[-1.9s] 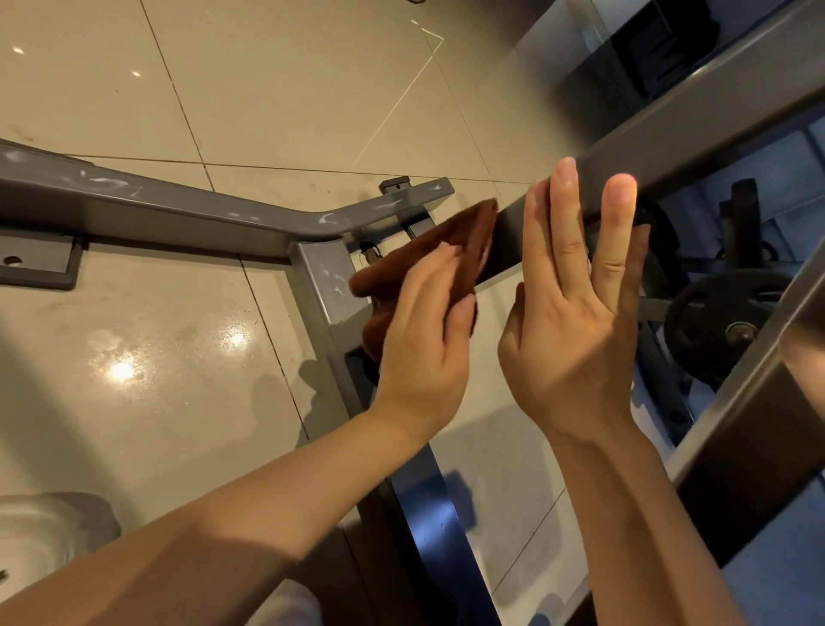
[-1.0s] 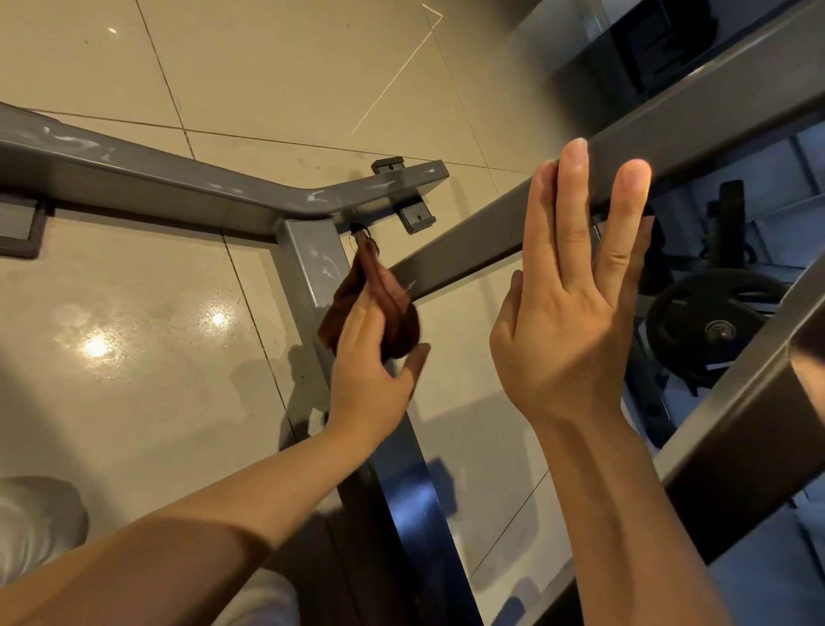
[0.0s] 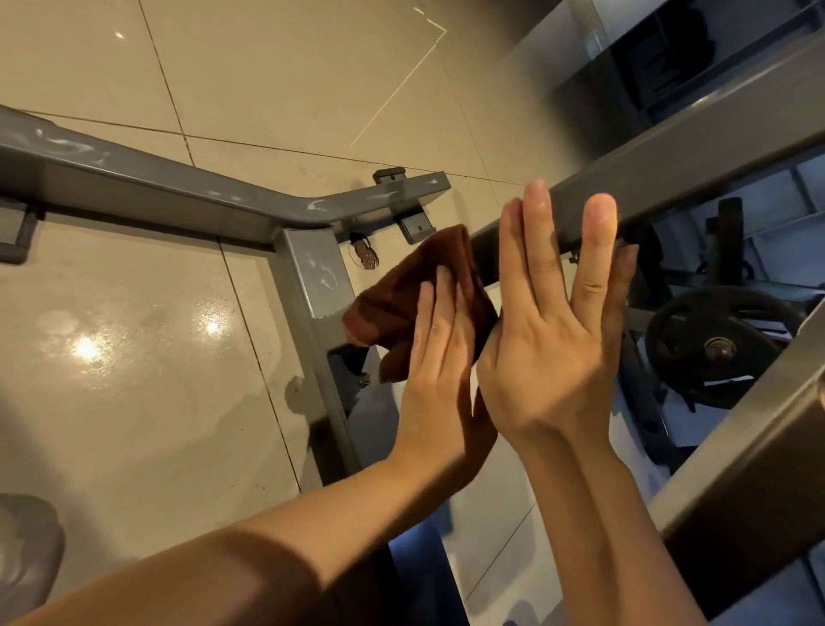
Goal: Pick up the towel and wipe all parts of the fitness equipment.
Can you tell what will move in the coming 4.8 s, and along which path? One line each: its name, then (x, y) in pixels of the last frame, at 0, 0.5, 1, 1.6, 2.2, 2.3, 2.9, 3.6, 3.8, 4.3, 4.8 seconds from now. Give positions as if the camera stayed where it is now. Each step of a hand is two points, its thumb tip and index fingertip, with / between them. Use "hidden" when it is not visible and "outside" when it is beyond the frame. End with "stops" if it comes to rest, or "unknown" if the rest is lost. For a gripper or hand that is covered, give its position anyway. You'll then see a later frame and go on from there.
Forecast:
reddish-brown towel: (420, 294) (330, 324) (350, 322) (346, 386) (335, 327) (335, 343) (352, 416) outside outside hidden hidden
left hand: (509, 358)/(462, 281) (380, 372)/(327, 295) (417, 360)/(353, 290) (392, 438)/(331, 369) (380, 367)/(337, 289) (380, 384)/(318, 312) (360, 422)/(327, 367) outside/(431, 518) outside unknown
right hand: (529, 284)/(533, 195) (543, 294)/(526, 190) (532, 287)/(534, 191) (478, 345)/(451, 271) (475, 350)/(446, 278) (470, 351)/(444, 279) (469, 358)/(449, 280) (420, 569)/(426, 553) outside unknown

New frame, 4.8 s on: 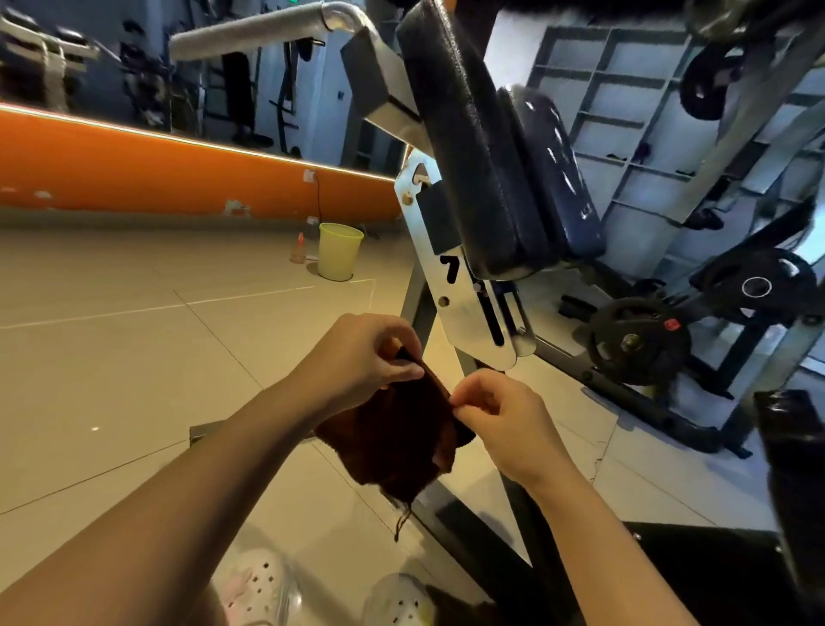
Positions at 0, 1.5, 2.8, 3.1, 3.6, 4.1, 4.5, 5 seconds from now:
reddish-brown towel: (394, 431) (320, 365) (426, 293) (415, 242) (420, 248) (428, 275) (426, 262) (422, 245)
left hand: (429, 367)/(430, 358) (322, 323)/(325, 316) (400, 233)/(409, 193) (396, 231)/(400, 191) (389, 224)/(399, 192) (390, 220)/(401, 193) (383, 218)/(400, 193) (391, 221)/(403, 198)
right hand: (454, 401)/(448, 403) (356, 331)/(351, 334) (414, 303)/(441, 289) (400, 264)/(419, 221) (404, 276)/(417, 234) (428, 303)/(425, 267) unknown

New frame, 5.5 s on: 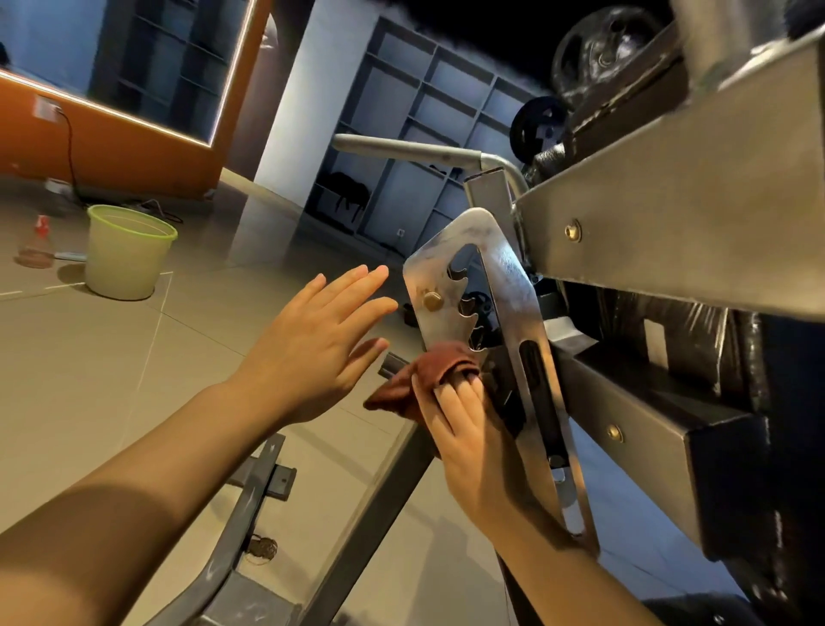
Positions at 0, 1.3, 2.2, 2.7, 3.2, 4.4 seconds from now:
reddish-brown towel: (425, 378) (494, 311) (516, 412) (451, 305) (436, 410) (452, 409)
left hand: (387, 340)/(389, 305) (427, 347)/(440, 294) (430, 367)/(428, 305) (407, 363)/(418, 330) (400, 385)/(418, 333) (410, 386)/(432, 333)
right hand: (432, 428)/(425, 379) (485, 371)/(506, 310) (506, 446)/(526, 402) (458, 351)/(465, 295) (480, 441)/(481, 402) (434, 426)/(446, 383)

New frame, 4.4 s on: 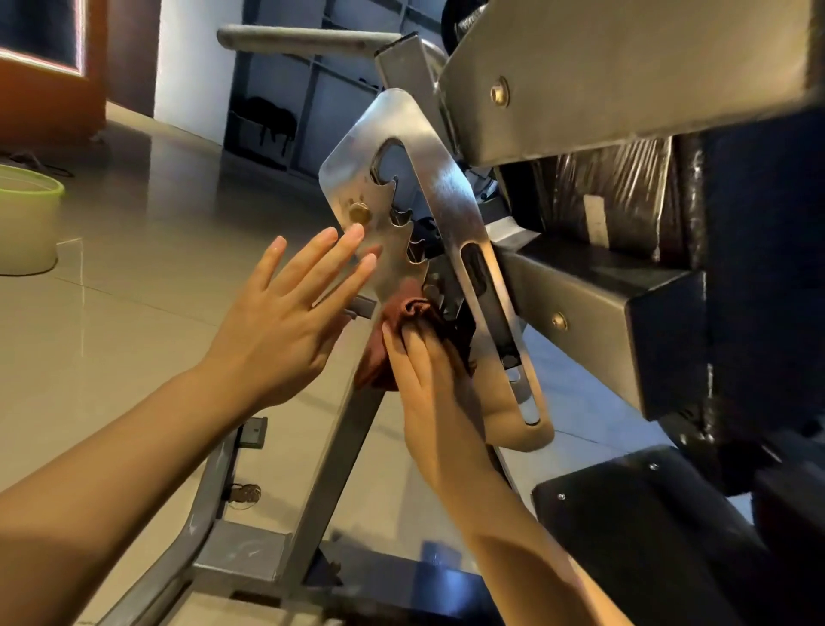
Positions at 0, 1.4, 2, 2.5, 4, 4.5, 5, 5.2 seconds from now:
reddish-brown towel: (402, 330) (480, 455) (472, 424) (467, 408) outside outside (381, 340) (384, 366)
left hand: (350, 313)/(366, 252) (352, 357)/(359, 295) (323, 354)/(331, 292) (356, 387)/(366, 331) outside outside/(386, 562) (319, 367)/(334, 303) (308, 342)/(350, 267)
right hand: (386, 350)/(392, 305) (488, 501)/(465, 452) (476, 475)/(460, 418) (465, 437)/(452, 387) outside (416, 553)/(427, 566) (401, 323)/(406, 298) (352, 380)/(381, 347)

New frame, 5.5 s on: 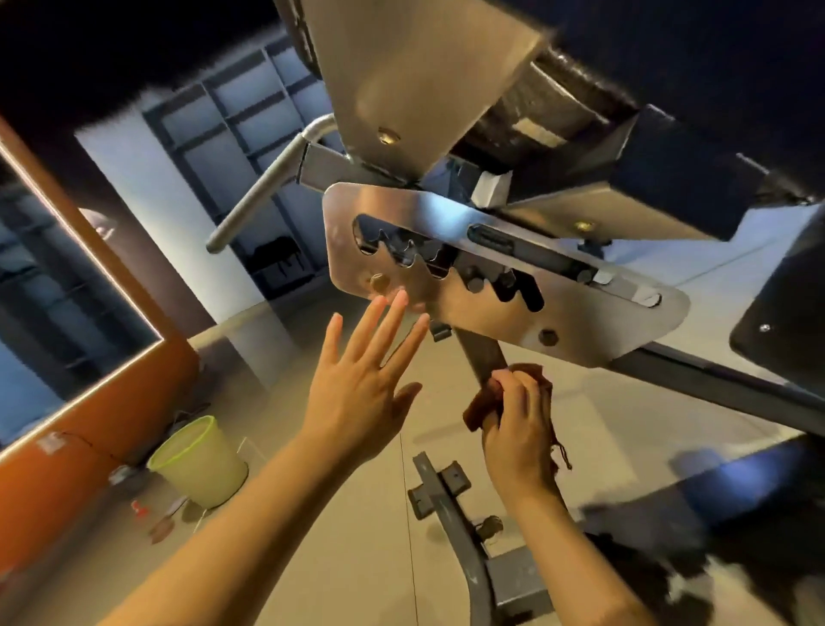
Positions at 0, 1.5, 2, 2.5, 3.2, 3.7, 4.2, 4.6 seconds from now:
reddish-brown towel: (508, 394) hidden outside outside outside outside outside outside
left hand: (422, 387)/(419, 315) (168, 307)/(171, 227) outside outside outside outside outside outside

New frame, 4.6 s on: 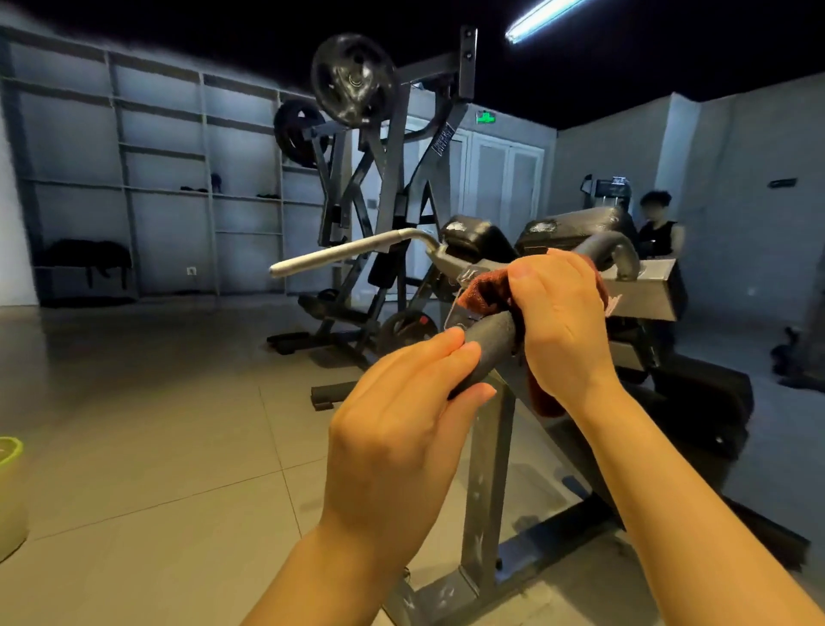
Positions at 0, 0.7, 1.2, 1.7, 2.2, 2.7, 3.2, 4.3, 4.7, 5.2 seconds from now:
reddish-brown towel: (531, 307) (427, 332) (422, 339) (471, 317) (469, 320) (552, 291) (612, 257) (575, 264) (510, 319) (570, 270)
left hand: (484, 386)/(469, 335) (423, 438)/(446, 347) (414, 388)/(453, 354) (439, 357)/(474, 329) (439, 330)/(480, 298) (487, 327)/(515, 292) (499, 294)/(523, 269) (498, 296)/(518, 264) (476, 312)/(504, 281) (488, 296)/(516, 259)
right hand: (524, 266)/(494, 301) (438, 279)/(405, 321) (424, 290)/(438, 321) (453, 303)/(519, 275) (453, 347)/(489, 284) (550, 294)/(576, 230) (601, 260)/(599, 207) (594, 304)/(553, 236) (521, 345)/(531, 266) (562, 257)/(587, 210)

